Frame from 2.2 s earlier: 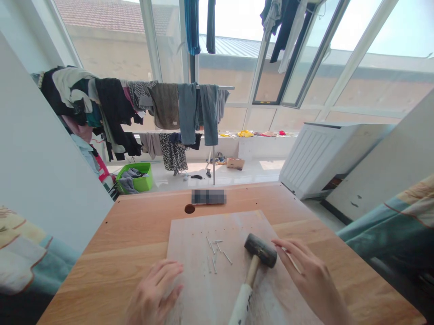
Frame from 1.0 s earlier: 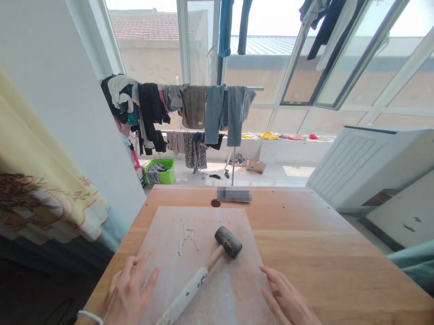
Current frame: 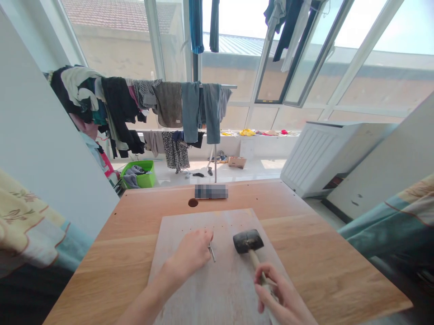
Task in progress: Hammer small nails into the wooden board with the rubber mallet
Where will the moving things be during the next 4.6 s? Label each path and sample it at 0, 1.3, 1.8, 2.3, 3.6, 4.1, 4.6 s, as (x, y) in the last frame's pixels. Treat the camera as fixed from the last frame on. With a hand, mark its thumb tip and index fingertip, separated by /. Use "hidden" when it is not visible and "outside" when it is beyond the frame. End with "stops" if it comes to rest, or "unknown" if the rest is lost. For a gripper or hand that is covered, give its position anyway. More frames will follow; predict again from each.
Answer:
black rubber mallet with white grip: (254, 258) (268, 239) (267, 237) (266, 246) (266, 246) (255, 231) (253, 242)
left hand: (200, 251)/(210, 249) (241, 225)/(246, 218) (240, 225)/(246, 217) (211, 246)/(218, 251) (230, 224)/(234, 225) (230, 224)/(235, 218) (230, 225)/(233, 217)
right hand: (255, 280)/(255, 283) (270, 255)/(262, 250) (269, 254)/(263, 244) (268, 261)/(263, 251) (268, 261)/(264, 252) (257, 248)/(252, 236) (257, 264)/(254, 251)

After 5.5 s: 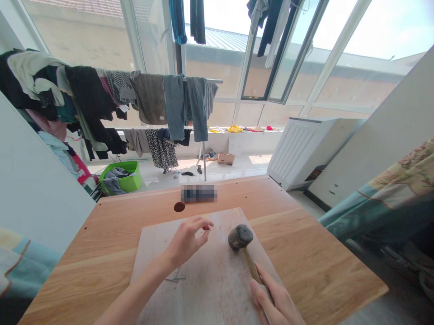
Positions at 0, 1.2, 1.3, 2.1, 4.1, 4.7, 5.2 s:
black rubber mallet with white grip: (247, 255) (226, 243) (229, 246) (233, 256) (224, 257) stops
left hand: (206, 231)/(212, 232) (206, 232)/(212, 222) (204, 233)/(209, 224) (191, 236)/(196, 241) (183, 268)/(193, 257) (187, 232)/(191, 234) (189, 234)/(193, 235)
right hand: (252, 294)/(249, 276) (232, 266)/(228, 250) (235, 274)/(231, 255) (248, 304)/(236, 283) (234, 298)/(229, 276) (233, 292)/(227, 274) (231, 292)/(227, 271)

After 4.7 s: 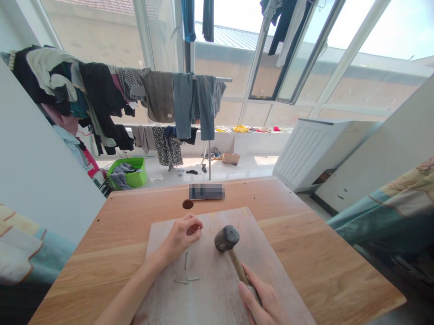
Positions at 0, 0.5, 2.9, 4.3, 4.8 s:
black rubber mallet with white grip: (233, 256) (232, 256) (224, 256) hidden hidden
small silver nail: (186, 261) (186, 261) (192, 232) stops
small silver nail: hidden hidden (193, 280) hidden (176, 234)
left hand: (197, 229)/(201, 232) (199, 231)/(202, 232) (190, 234)/(195, 233) (197, 290)/(205, 281) (181, 231)/(185, 231)
right hand: (243, 291)/(236, 273) (242, 290)/(237, 270) (233, 288)/(230, 268) unknown

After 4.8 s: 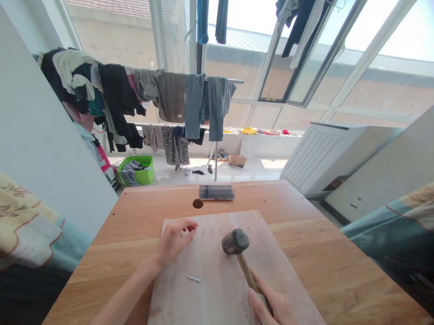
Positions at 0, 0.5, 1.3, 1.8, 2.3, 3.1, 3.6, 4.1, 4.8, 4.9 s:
pale wooden board: (220, 267) (220, 267) (220, 267) (220, 267) (220, 267) (220, 267) (273, 266) (294, 264) (224, 263) (224, 263)
black rubber mallet with white grip: hidden (233, 252) hidden hidden (213, 248) (266, 264) stops
small silver nail: (194, 279) (194, 279) (188, 252) (184, 234) (185, 233) (254, 227) stops
left hand: (193, 229)/(197, 229) (193, 233)/(198, 230) (194, 288)/(203, 286) (184, 233)/(189, 232) (184, 235)/(189, 227) (171, 262)/(173, 245) (246, 322)/(243, 279) (262, 288)/(264, 263) (180, 252)/(185, 240) (182, 248)/(186, 236)

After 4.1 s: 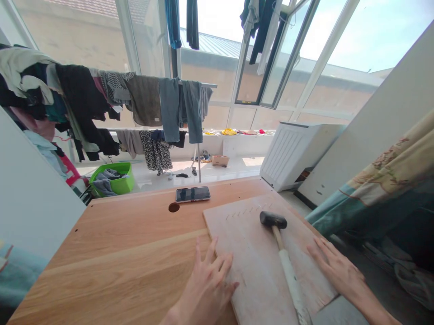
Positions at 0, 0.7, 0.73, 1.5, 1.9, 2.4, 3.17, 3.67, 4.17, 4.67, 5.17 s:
pale wooden board: (261, 253) (197, 264) (197, 264) (197, 264) (197, 264) (197, 264) (197, 264) (184, 271) (171, 278) (121, 295) (194, 274)
small silver nail: (258, 206) (258, 206) (258, 206) (220, 216) hidden hidden hidden hidden hidden hidden hidden
small silver nail: (252, 209) (252, 209) (252, 209) (252, 209) (209, 215) hidden hidden hidden hidden hidden hidden
small silver nail: (228, 217) (228, 217) (228, 217) (228, 217) (228, 217) (177, 227) hidden hidden hidden hidden hidden
small silver nail: (223, 218) (223, 218) (223, 218) (223, 218) (166, 228) hidden hidden hidden hidden hidden hidden
small silver nail: (218, 220) (218, 220) (218, 220) (158, 231) hidden hidden hidden hidden hidden hidden hidden
left hand: (233, 281)/(235, 257) (151, 260)/(157, 247) (153, 256)/(158, 243) (166, 230)/(167, 225) (172, 227)/(173, 226) (183, 226)/(185, 225) (164, 281)/(169, 263) unknown

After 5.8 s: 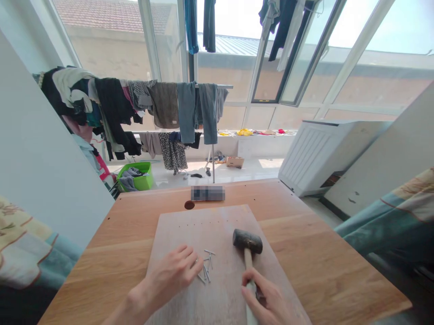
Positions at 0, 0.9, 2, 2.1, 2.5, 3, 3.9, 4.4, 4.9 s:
black rubber mallet with white grip: (248, 256) (262, 244) (258, 233) (257, 234) (257, 235) (257, 233) (257, 232) (237, 224) (253, 245)
left hand: (191, 263)/(197, 269) (236, 219)/(240, 217) (232, 231)/(239, 221) (213, 241)/(223, 244) (213, 255)/(220, 261) (225, 219)/(231, 218) (227, 220)/(233, 213) (225, 221)/(231, 218) (202, 254)/(211, 256)
right hand: (241, 285)/(242, 290) (263, 272)/(260, 251) (256, 248)/(254, 240) (255, 248)/(253, 240) (254, 248)/(251, 242) (254, 247)/(253, 238) (254, 247)/(252, 237) (237, 237)/(237, 230) (255, 275)/(253, 257)

